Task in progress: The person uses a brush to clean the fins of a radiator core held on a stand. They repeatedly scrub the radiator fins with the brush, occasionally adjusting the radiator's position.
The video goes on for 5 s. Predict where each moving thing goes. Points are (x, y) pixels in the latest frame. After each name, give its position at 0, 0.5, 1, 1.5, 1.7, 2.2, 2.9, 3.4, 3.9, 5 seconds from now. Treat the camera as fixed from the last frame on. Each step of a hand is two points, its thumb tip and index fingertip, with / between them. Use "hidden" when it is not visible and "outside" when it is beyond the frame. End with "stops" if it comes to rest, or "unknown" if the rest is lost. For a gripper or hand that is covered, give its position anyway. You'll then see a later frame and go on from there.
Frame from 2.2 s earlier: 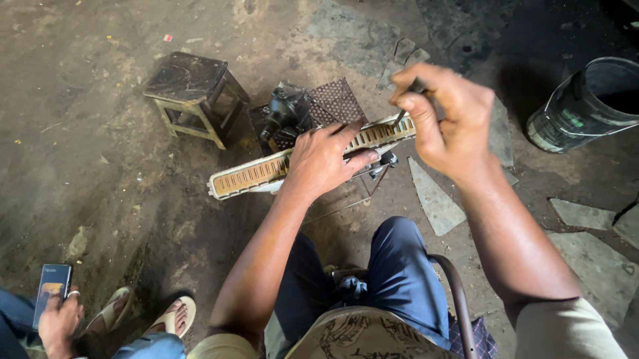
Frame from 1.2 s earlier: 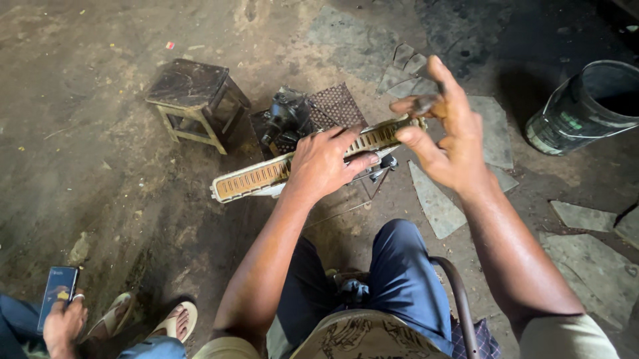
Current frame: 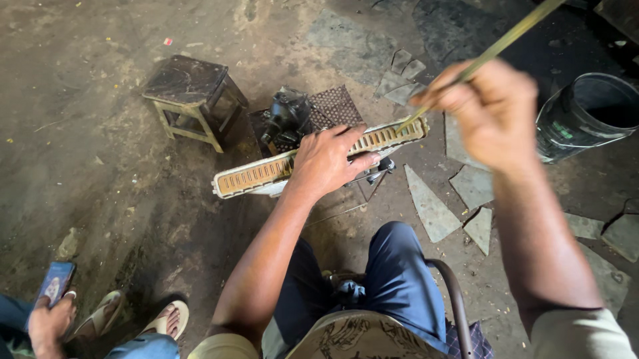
long thin metal cleaning rod: (479, 63) (482, 73) (490, 75) (491, 78) (492, 76) (493, 76) (496, 67) (469, 61) (483, 82) (431, 100)
right hand: (441, 84)/(436, 84) (575, 35)/(543, 41) (573, 46)/(541, 41) (577, 45)/(537, 38) (584, 44)/(540, 36) (585, 34)/(537, 36) (455, 78)/(446, 65) (398, 128)/(404, 114) (423, 114)/(429, 107) (427, 94)/(436, 70)

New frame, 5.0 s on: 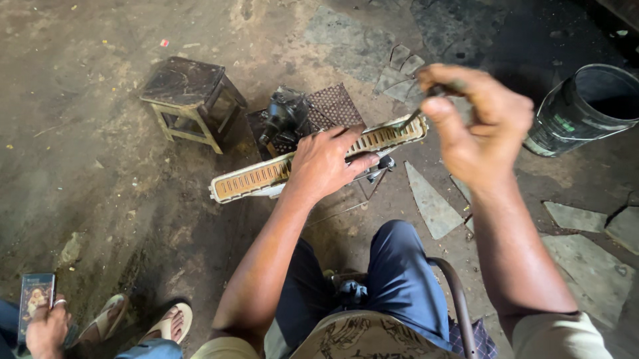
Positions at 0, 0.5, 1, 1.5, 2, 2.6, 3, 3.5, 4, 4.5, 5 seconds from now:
long thin metal cleaning rod: (427, 100) (422, 110) (468, 64) (431, 100) (456, 91) (492, 63) (434, 110) (451, 87) (427, 113) (500, 69) (428, 115)
right hand: (423, 94)/(433, 69) (394, 133)/(396, 119) (473, 50)/(474, 50) (404, 118)/(403, 113) (420, 107)/(417, 110) (465, 80)/(454, 78) (408, 122)/(407, 119) (416, 106)/(415, 106) (403, 126)/(404, 122) (456, 87)/(444, 92) (399, 133)/(398, 129)

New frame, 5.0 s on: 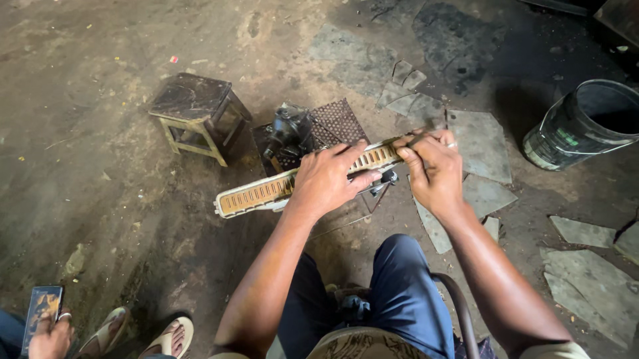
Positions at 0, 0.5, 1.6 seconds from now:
long thin metal cleaning rod: (427, 131) (500, 85) (432, 125)
right hand: (399, 148)/(398, 144) (456, 111)/(452, 112) (404, 138)/(405, 134)

